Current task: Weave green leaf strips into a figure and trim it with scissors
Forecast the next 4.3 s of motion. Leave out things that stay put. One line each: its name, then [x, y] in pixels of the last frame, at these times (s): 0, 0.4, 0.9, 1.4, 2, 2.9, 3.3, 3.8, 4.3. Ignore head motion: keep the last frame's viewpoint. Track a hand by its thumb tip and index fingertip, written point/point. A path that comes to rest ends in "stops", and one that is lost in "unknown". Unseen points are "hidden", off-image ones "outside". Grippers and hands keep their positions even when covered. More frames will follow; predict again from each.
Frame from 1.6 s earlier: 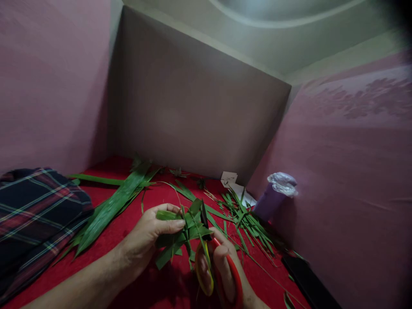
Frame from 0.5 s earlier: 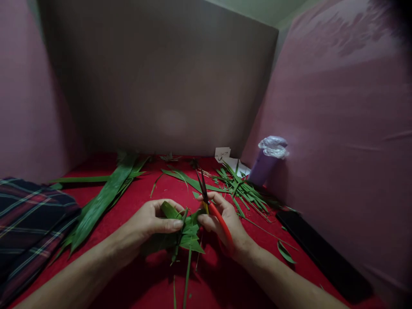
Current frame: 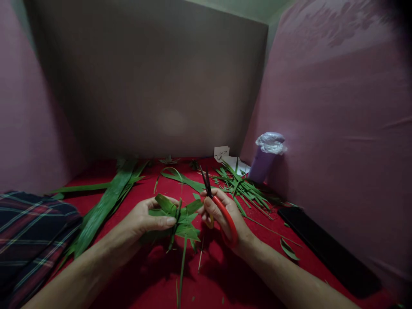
woven green leaf figure: [178, 220] [151, 219] [132, 232] [130, 248] [134, 255] stops
red and yellow handled scissors: [213, 203] [208, 213] [217, 233] [213, 256] [202, 252] [197, 253] stops
left hand: [178, 219]/[176, 204] [150, 218]/[153, 206] [128, 236]/[135, 220] [128, 250]/[138, 238] [129, 257]/[143, 247] [130, 263]/[144, 249] stops
right hand: [204, 198]/[204, 198] [203, 213]/[198, 206] [212, 246]/[209, 231] [213, 292]/[212, 264] [200, 285]/[202, 267] [189, 288]/[199, 265] [192, 295]/[201, 265] [194, 292]/[199, 264] [193, 290]/[201, 262]

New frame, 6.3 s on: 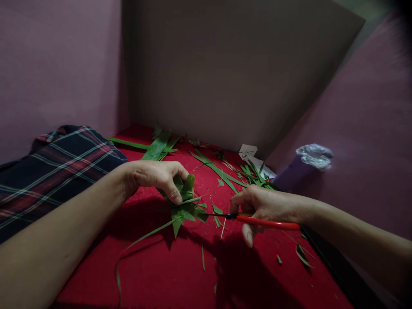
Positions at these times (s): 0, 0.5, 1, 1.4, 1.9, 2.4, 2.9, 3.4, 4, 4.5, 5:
woven green leaf figure: [184, 204] [184, 203] [184, 203] [185, 203] [185, 203] [184, 204] [184, 204] [184, 206] [185, 205] [184, 205] [191, 176]
red and yellow handled scissors: [243, 219] [243, 218] [244, 219] [244, 219] [244, 218] [242, 221] [240, 222] [241, 222] [240, 223] [242, 225] [233, 198]
left hand: [181, 206]/[189, 201] [181, 205]/[189, 199] [181, 205]/[189, 198] [182, 204]/[188, 198] [182, 204]/[189, 198] [182, 205]/[189, 199] [182, 206]/[190, 200] [181, 207]/[189, 201] [183, 208]/[190, 201] [183, 205]/[191, 200] [191, 178]/[194, 169]
right hand: [239, 237]/[243, 227] [243, 239]/[244, 225] [240, 240]/[245, 226] [242, 242]/[243, 225] [241, 234]/[243, 225] [241, 238]/[242, 228] [239, 247]/[243, 229] [239, 236]/[244, 229] [242, 230]/[242, 229] [244, 225]/[241, 229] [227, 202]/[228, 198]

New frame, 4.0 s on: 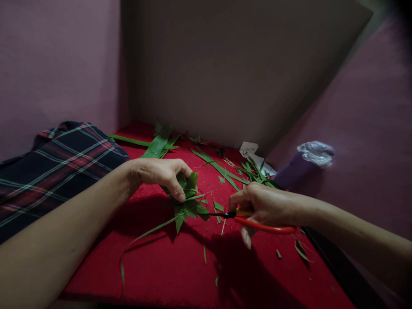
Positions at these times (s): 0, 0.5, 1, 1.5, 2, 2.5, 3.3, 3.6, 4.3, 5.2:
woven green leaf figure: [187, 201] [186, 201] [193, 172] [201, 162] [201, 157] [201, 156] [204, 161] [205, 162] [206, 163] [209, 166]
red and yellow handled scissors: [241, 218] [243, 220] [234, 194] [216, 193] [228, 190] [231, 190] [228, 191] [228, 191] [228, 191] [230, 193]
left hand: [185, 203]/[192, 196] [185, 200]/[193, 196] [193, 174]/[196, 165] [204, 163]/[199, 157] [204, 159]/[195, 150] [204, 157]/[199, 149] [208, 162]/[200, 154] [209, 164]/[201, 156] [211, 165]/[204, 156] [214, 167]/[200, 157]
right hand: [243, 225]/[242, 224] [245, 220]/[242, 224] [228, 198]/[229, 194] [220, 193]/[215, 184] [220, 183]/[222, 181] [232, 186]/[225, 186] [232, 190]/[221, 186] [230, 190]/[221, 186] [230, 191]/[222, 187] [230, 190]/[224, 191]

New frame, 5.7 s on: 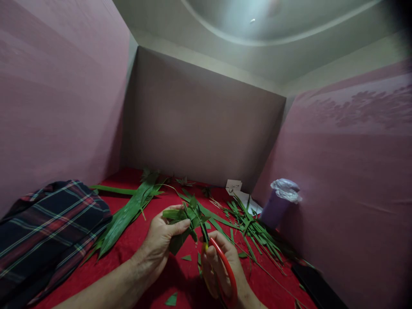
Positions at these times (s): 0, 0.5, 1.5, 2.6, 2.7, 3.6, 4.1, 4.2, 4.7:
woven green leaf figure: [189, 217] [190, 218] [191, 223] [192, 223] [193, 223] [196, 228] [196, 228] [196, 228] [192, 222]
red and yellow handled scissors: [210, 248] [210, 248] [208, 252] [208, 254] [208, 254] [207, 257] [209, 256] [209, 256] [210, 252]
left hand: [192, 219]/[182, 208] [192, 220]/[182, 208] [195, 224]/[185, 212] [195, 225]/[185, 213] [195, 226]/[186, 214] [199, 230]/[188, 217] [200, 231]/[189, 218] [199, 231]/[189, 218] [195, 223]/[184, 211]
right hand: [209, 246]/[206, 245] [210, 247]/[207, 247] [208, 252]/[205, 250] [217, 255]/[203, 249] [217, 257]/[202, 249] [210, 256]/[204, 252] [209, 257]/[207, 254] [210, 257]/[208, 254] [219, 256]/[204, 250]

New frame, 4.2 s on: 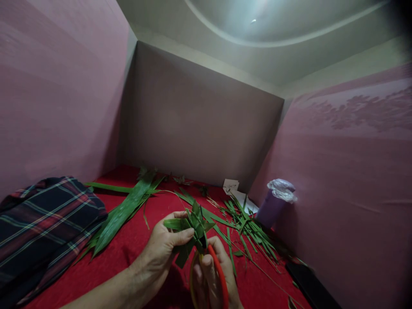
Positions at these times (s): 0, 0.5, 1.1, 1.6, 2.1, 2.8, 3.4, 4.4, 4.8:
woven green leaf figure: [194, 227] [189, 220] [182, 212] [180, 208] [181, 209] [183, 212] [184, 214] [185, 216] [181, 210]
red and yellow handled scissors: [206, 254] [207, 250] [219, 233] [209, 241] [207, 245] [206, 248] [206, 249] [205, 251] [211, 240]
left hand: [197, 229]/[186, 216] [193, 222]/[182, 209] [187, 215]/[176, 203] [183, 208]/[174, 197] [185, 210]/[176, 199] [187, 213]/[176, 202] [189, 215]/[177, 205] [188, 217]/[177, 207] [187, 212]/[174, 201]
right hand: [207, 255]/[205, 252] [216, 254]/[201, 248] [220, 225]/[218, 232] [211, 240]/[206, 236] [210, 249]/[203, 239] [206, 250]/[203, 242] [205, 253]/[203, 248] [204, 252]/[203, 252] [206, 239]/[208, 239]

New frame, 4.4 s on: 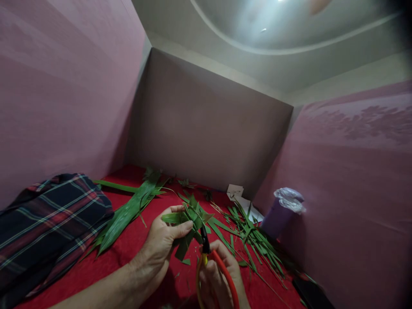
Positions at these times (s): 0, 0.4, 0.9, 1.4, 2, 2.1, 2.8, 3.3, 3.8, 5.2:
woven green leaf figure: [191, 220] [187, 214] [190, 215] [193, 219] [202, 242] [202, 242] [207, 238] [207, 237] [207, 242] [205, 227]
red and yellow handled scissors: [210, 257] [215, 246] [208, 246] [211, 244] hidden hidden hidden hidden hidden hidden
left hand: [195, 221]/[183, 210] [193, 216]/[180, 204] [195, 217]/[184, 203] [198, 222]/[188, 207] [206, 243]/[198, 226] [206, 243]/[199, 227] [200, 220]/[202, 225] [204, 237]/[200, 226] [202, 236]/[201, 227] [200, 225]/[201, 225]
right hand: [209, 259]/[208, 259] [212, 246]/[213, 245] [214, 253]/[206, 237] [214, 239]/[208, 238] [219, 233]/[214, 248] [225, 228]/[214, 245] [217, 234]/[217, 244] [224, 229]/[217, 237] [220, 234]/[218, 237] [216, 242]/[216, 238]

